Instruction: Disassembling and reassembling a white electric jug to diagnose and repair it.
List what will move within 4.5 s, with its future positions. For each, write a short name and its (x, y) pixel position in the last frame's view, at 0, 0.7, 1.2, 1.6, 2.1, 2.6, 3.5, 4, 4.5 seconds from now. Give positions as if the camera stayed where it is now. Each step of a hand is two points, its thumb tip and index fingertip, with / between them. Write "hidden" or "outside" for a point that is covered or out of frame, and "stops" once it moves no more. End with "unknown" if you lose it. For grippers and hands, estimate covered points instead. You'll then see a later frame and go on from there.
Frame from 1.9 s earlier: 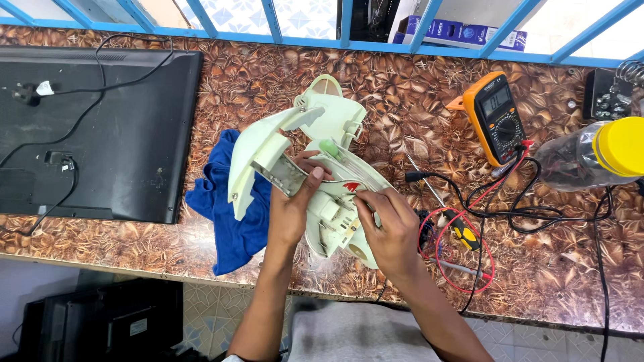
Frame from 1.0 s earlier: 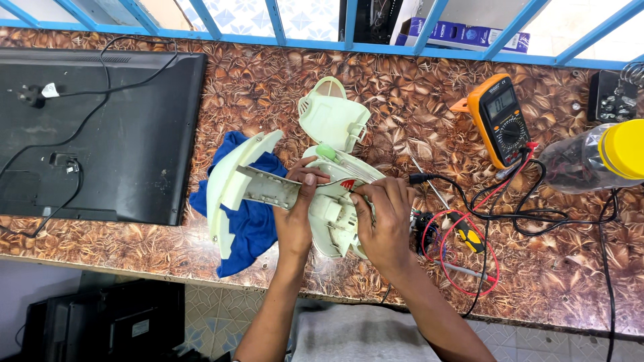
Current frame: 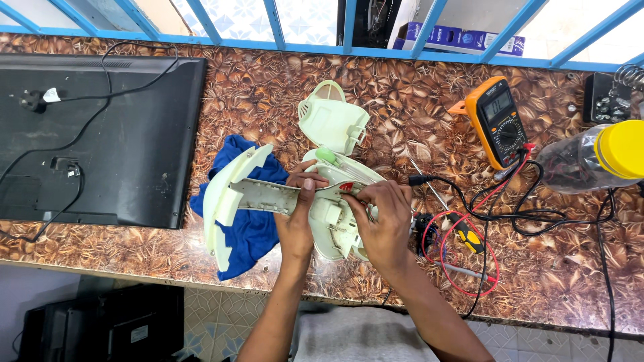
right hand: (344, 195)/(357, 198) (346, 195)/(355, 199) (342, 195)/(355, 197) (340, 193)/(351, 196) (342, 194)/(364, 190) (342, 194)/(346, 180) (345, 196)/(345, 181) (349, 197)/(345, 190) (345, 202)/(340, 178)

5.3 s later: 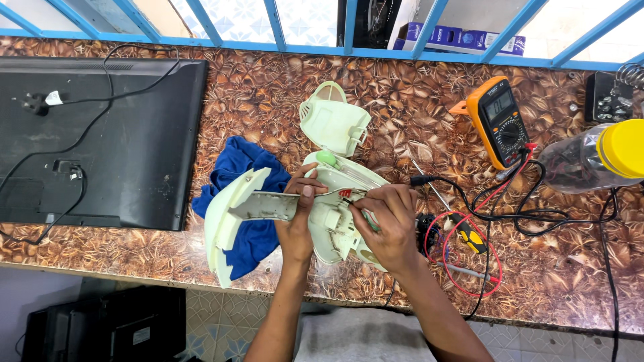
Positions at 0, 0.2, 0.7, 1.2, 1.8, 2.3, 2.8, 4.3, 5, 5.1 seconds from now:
right hand: (350, 203)/(356, 205) (353, 200)/(357, 203) (348, 197)/(358, 200) (342, 198)/(350, 179) (341, 199)/(339, 185) (336, 199)/(340, 179) (338, 197)/(337, 183) (338, 198)/(353, 185) (346, 200)/(352, 203) (346, 199)/(352, 202)

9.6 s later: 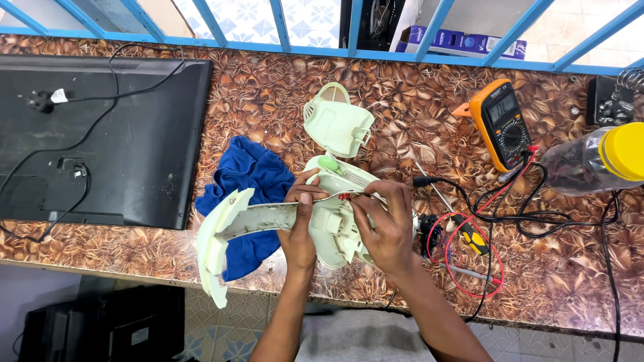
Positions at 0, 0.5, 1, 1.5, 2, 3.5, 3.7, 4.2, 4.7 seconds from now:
right hand: (353, 200)/(353, 203) (354, 198)/(354, 199) (350, 202)/(352, 204) (347, 200)/(350, 200) (349, 201)/(348, 203) (347, 203)/(344, 205) (347, 204)/(346, 205) (346, 204)/(348, 207) (339, 200)/(348, 204)

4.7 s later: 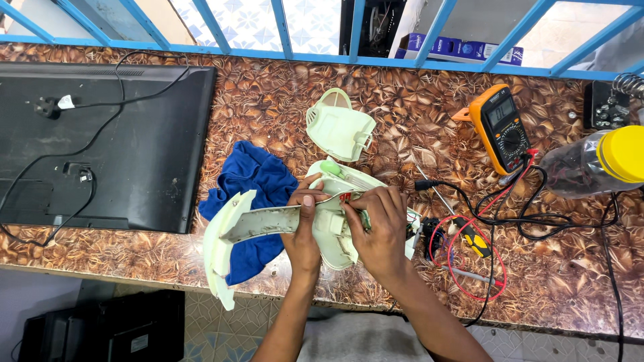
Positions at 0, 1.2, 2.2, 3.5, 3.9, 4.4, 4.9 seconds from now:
white plastic jug handle cover: (288, 219) (290, 218) (288, 216) (304, 216) (302, 222) (303, 224) (301, 227)
white electric jug body: (355, 195) (355, 195) (356, 191) (353, 178) stops
left hand: (309, 195)/(326, 203) (308, 194)/(325, 204) (306, 192)/(326, 201) (326, 201)/(334, 187) (327, 208)/(335, 192) (329, 212)/(334, 196) (328, 217)/(330, 200)

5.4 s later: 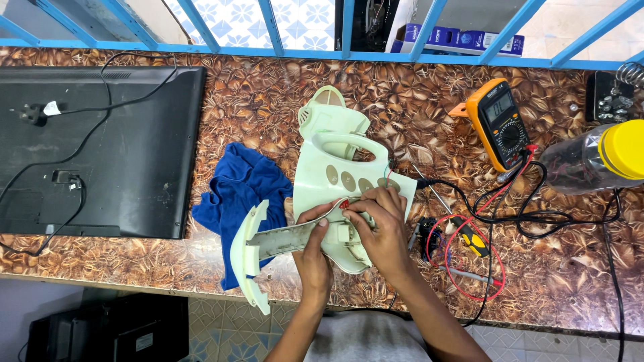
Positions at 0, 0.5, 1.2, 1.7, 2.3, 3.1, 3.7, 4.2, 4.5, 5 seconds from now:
white plastic jug handle cover: (299, 238) (308, 246) (296, 244) (297, 250) (298, 250) (300, 254) (302, 256) (306, 260) (304, 252) (310, 247)
left hand: (327, 221)/(327, 207) (329, 227)/(335, 214) (325, 228)/(325, 216) (327, 231)/(328, 220) (329, 232)/(328, 219) (330, 233)/(331, 222) (330, 235)/(328, 225) (333, 238)/(334, 227) (335, 231)/(335, 219) (353, 227)/(356, 226)
right hand: (344, 213)/(348, 209) (347, 214)/(356, 217) (347, 218)/(351, 211) (351, 215)/(355, 211) (356, 216)/(358, 211) (356, 219)/(357, 215) (358, 216)/(358, 217) (359, 221)/(361, 220) (356, 220)/(362, 209) (392, 214)/(375, 207)

